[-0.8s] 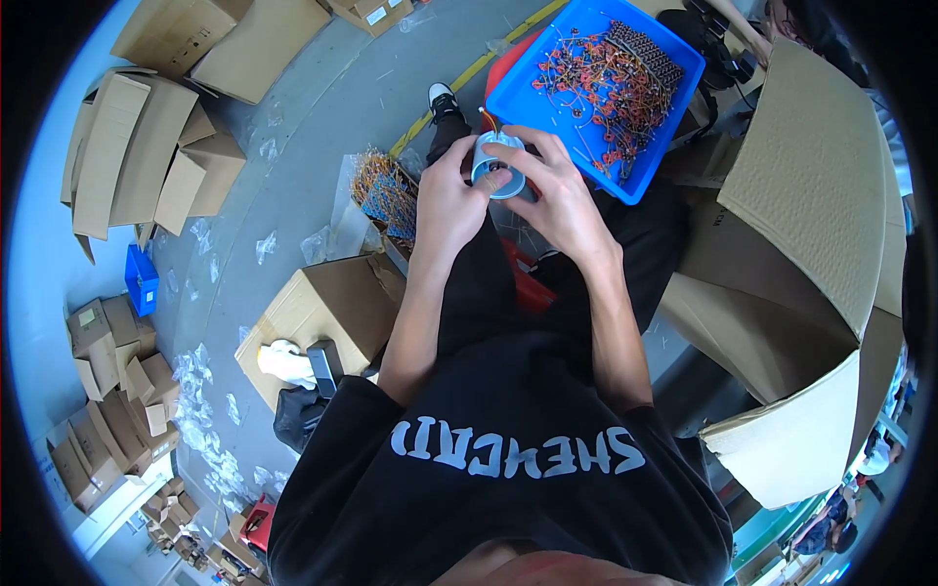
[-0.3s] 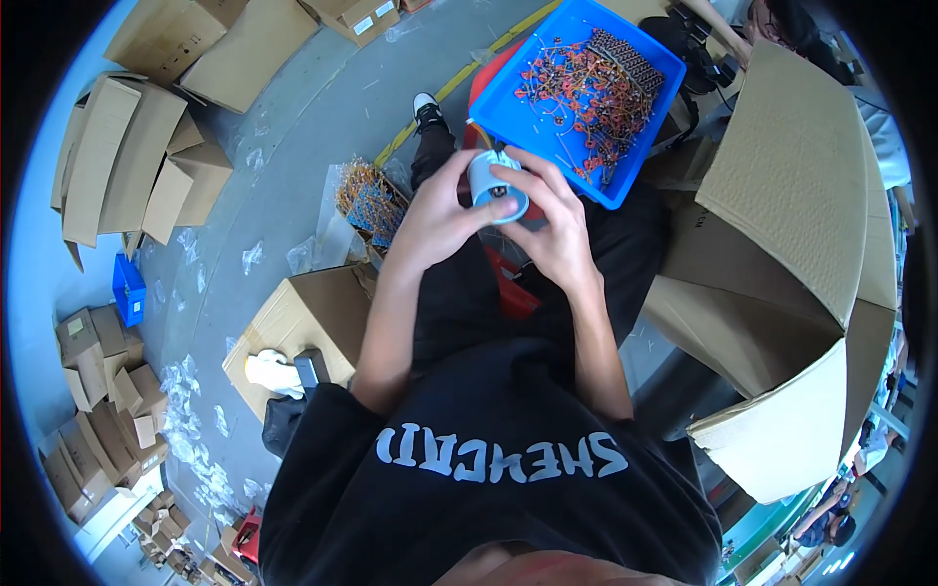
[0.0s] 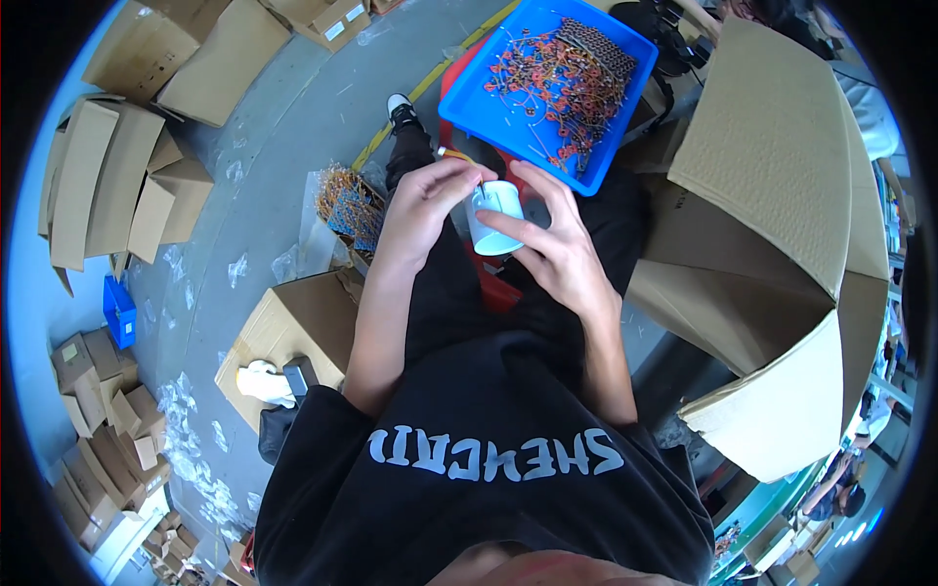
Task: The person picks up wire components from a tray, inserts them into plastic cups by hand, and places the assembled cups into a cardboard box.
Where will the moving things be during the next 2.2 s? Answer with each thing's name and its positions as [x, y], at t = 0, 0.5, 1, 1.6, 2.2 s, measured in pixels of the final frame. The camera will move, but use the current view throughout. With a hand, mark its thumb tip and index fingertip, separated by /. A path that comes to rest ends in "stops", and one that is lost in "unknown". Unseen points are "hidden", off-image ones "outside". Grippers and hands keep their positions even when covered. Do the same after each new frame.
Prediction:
light blue plastic cup with wire: [495, 217] [507, 232] [741, 429] [777, 476] hidden
left hand: [482, 183]/[489, 169] [493, 186]/[500, 179] [635, 462]/[660, 448] [502, 218]/[503, 223] [416, 174]/[408, 152]
right hand: [518, 240]/[493, 210] [506, 268]/[502, 228] [714, 445]/[748, 449] [773, 469]/[773, 486] [870, 317]/[874, 302]

